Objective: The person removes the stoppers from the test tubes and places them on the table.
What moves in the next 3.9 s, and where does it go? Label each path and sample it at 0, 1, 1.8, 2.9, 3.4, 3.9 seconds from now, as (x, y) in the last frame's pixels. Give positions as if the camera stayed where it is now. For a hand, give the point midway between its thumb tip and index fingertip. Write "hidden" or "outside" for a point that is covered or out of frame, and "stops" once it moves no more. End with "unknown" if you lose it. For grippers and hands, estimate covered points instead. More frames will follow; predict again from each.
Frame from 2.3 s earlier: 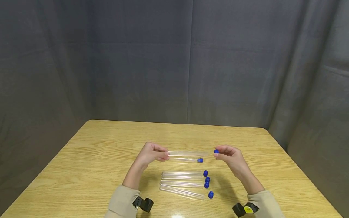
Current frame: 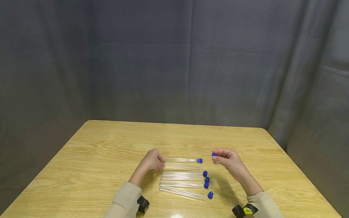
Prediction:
blue stopper: (214, 155) (213, 156) (213, 156) (210, 157) (207, 160) (205, 167)
right hand: (211, 153) (210, 153) (210, 154) (207, 155) (205, 157) (203, 163)

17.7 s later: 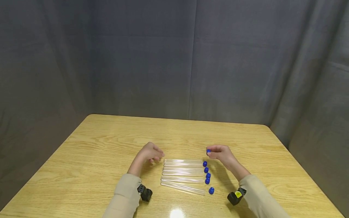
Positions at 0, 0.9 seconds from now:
blue stopper: (208, 151) (205, 158)
right hand: (207, 148) (204, 155)

